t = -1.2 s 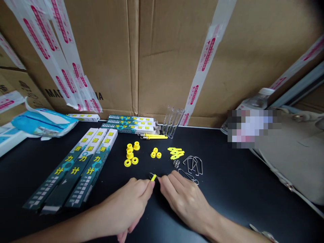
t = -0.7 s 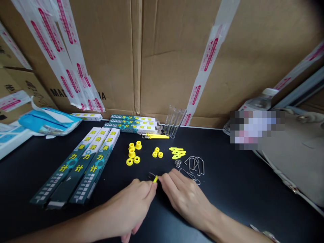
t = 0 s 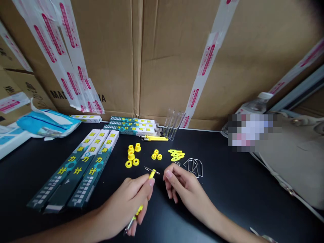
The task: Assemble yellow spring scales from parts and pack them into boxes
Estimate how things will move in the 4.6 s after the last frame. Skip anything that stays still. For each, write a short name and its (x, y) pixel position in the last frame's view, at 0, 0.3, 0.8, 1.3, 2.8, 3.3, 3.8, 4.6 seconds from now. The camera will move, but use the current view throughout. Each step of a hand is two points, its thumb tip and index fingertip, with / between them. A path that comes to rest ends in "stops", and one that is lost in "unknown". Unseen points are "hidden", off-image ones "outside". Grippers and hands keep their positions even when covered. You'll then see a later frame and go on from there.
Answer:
yellow scale rod with metal spring: (144, 197) (146, 197) (145, 195) (146, 194) (150, 187) (150, 189) (153, 194) (152, 198)
metal wire hook: (151, 170) (153, 173) (153, 172) (154, 173) (156, 178) (160, 178) (166, 181) (174, 178)
left hand: (158, 177)/(149, 199) (159, 180)/(152, 202) (157, 180)/(157, 195) (157, 182)/(157, 197) (159, 187)/(160, 202) (159, 188)/(159, 204) (162, 192)/(165, 207) (159, 185)/(158, 212)
right hand: (164, 170)/(165, 183) (164, 171)/(164, 183) (161, 173)/(161, 181) (164, 175)/(165, 180) (179, 173)/(193, 187) (165, 194)/(157, 167) (163, 184)/(167, 181) (174, 167)/(176, 174)

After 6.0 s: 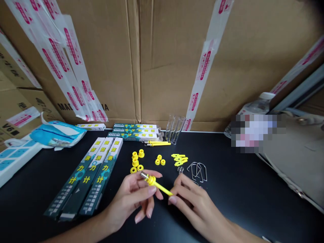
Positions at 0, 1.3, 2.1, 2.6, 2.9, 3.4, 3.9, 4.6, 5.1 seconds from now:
yellow scale rod with metal spring: (157, 185) (144, 194) (142, 186) (149, 182) (149, 185) (147, 190) (145, 194) (145, 199) (148, 190)
metal wire hook: hidden (132, 228) (126, 237) outside outside outside hidden hidden hidden
flat yellow plastic hanger tab: (175, 155) (175, 155) (177, 155) (171, 163) (165, 177) (165, 181) (166, 179) (169, 179) (170, 181)
left hand: (158, 185)/(160, 177) (155, 175)/(158, 174) (156, 177)/(156, 186) (156, 179)/(159, 180) (156, 182)/(155, 181) (159, 183)/(155, 181) (152, 176)/(156, 180) (154, 177)/(153, 188) (157, 185)/(156, 184)
right hand: (171, 196)/(171, 208) (184, 179)/(172, 171) (181, 155)/(180, 156) (176, 166)/(175, 166) (169, 180)/(161, 175) (168, 183)/(162, 182) (169, 182)/(164, 181) (171, 175)/(167, 182) (166, 182)/(162, 187)

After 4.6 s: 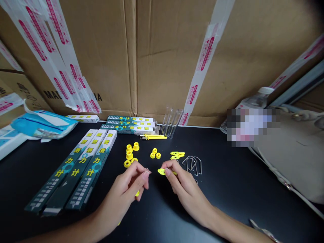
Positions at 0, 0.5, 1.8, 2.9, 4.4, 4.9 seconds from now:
yellow scale rod with metal spring: (137, 192) (141, 182) (141, 190) (143, 185) (130, 208) (140, 180)
metal wire hook: hidden hidden outside (108, 242) (116, 242) (127, 216)
flat yellow plastic hanger tab: (163, 171) (165, 174) (167, 177) (162, 169) (156, 178) (159, 175)
left hand: (148, 170)/(147, 181) (151, 177)/(150, 177) (156, 185)/(153, 185) (155, 183)/(154, 180) (154, 184)/(149, 184) (157, 183)/(154, 170)
right hand: (166, 168)/(161, 175) (160, 175)/(156, 180) (154, 184)/(157, 186) (165, 169)/(153, 167) (159, 179)/(152, 185) (160, 177)/(156, 184)

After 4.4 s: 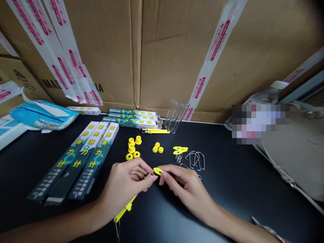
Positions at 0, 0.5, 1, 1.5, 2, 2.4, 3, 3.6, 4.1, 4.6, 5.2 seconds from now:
yellow scale rod with metal spring: (132, 200) (142, 174) (133, 177) (135, 176) (135, 180) (137, 184) (138, 186) (140, 188) (138, 184) (143, 181) (149, 179)
metal wire hook: (118, 232) (129, 208) hidden hidden hidden hidden hidden hidden hidden hidden (124, 221)
flat yellow plastic hanger tab: (158, 171) (163, 168) (164, 168) (164, 168) (161, 176) (159, 181) (160, 182) (160, 186) (160, 190) (168, 171) (179, 179)
left hand: (156, 177)/(152, 177) (161, 177)/(156, 164) (151, 162)/(155, 178) (148, 169)/(147, 176) (150, 178)/(144, 182) (147, 180)/(141, 190) (149, 181)/(143, 191) (150, 185)/(145, 194) (152, 180)/(144, 188) (159, 174)/(159, 168) (163, 174)/(160, 178)
right hand: (162, 173)/(155, 179) (162, 171)/(158, 177) (164, 168)/(160, 175) (165, 169)/(159, 175) (160, 177)/(156, 183) (159, 187)/(154, 187) (160, 188)/(156, 191) (161, 193)/(158, 200) (162, 194)/(157, 199) (170, 176)/(164, 177) (164, 179)/(160, 178)

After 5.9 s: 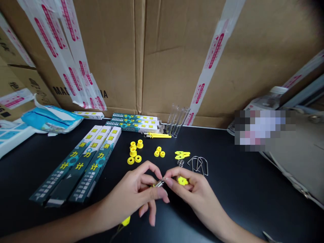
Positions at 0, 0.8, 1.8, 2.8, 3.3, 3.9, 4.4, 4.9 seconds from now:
yellow scale rod with metal spring: (153, 187) (152, 185) (151, 194) (150, 184) (149, 178) stops
metal wire hook: (116, 234) (120, 232) hidden (118, 230) (118, 228) (116, 227) stops
flat yellow plastic hanger tab: (183, 181) (183, 181) (180, 183) (186, 182) (189, 183) (184, 181) (173, 172) (166, 177)
left hand: (170, 188)/(160, 181) (168, 186)/(161, 177) (164, 193)/(163, 194) (161, 184)/(158, 181) (156, 176)/(159, 174) (158, 177)/(160, 177) (158, 177)/(159, 178) (159, 180)/(158, 180)
right hand: (162, 179)/(163, 185) (164, 178)/(162, 186) (162, 181)/(169, 195) (164, 179)/(159, 182) (166, 183)/(158, 177) (163, 180)/(157, 175) (173, 170)/(162, 170) (166, 179)/(159, 175)

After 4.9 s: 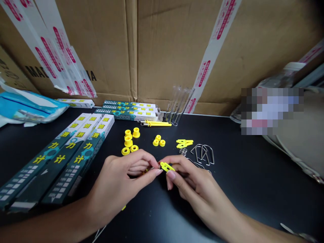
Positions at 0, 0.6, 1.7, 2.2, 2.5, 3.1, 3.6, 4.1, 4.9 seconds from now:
yellow scale rod with metal spring: (144, 172) (140, 178) (143, 181) (146, 180) (147, 180) (152, 176) (150, 176) (151, 177) (154, 169)
metal wire hook: (99, 234) (99, 230) (98, 234) (103, 232) (106, 230) (107, 232) (118, 231) (122, 234) (119, 231)
flat yellow plastic hanger tab: (167, 167) (167, 169) (168, 168) (170, 168) (178, 171) (182, 165) (182, 167) (186, 168) (187, 164)
left hand: (158, 171)/(157, 171) (160, 172)/(155, 172) (167, 176)/(153, 165) (167, 184)/(153, 167) (168, 186)/(155, 171) (169, 181)/(162, 173) (168, 179)/(161, 167) (167, 169)/(166, 176) (164, 164)/(163, 165)
right hand: (167, 169)/(158, 166) (166, 172)/(160, 168) (167, 170)/(162, 169) (170, 168)/(164, 177) (162, 176)/(160, 182) (166, 165)/(162, 173) (164, 167)/(158, 173) (168, 167)/(161, 171) (169, 164)/(166, 165)

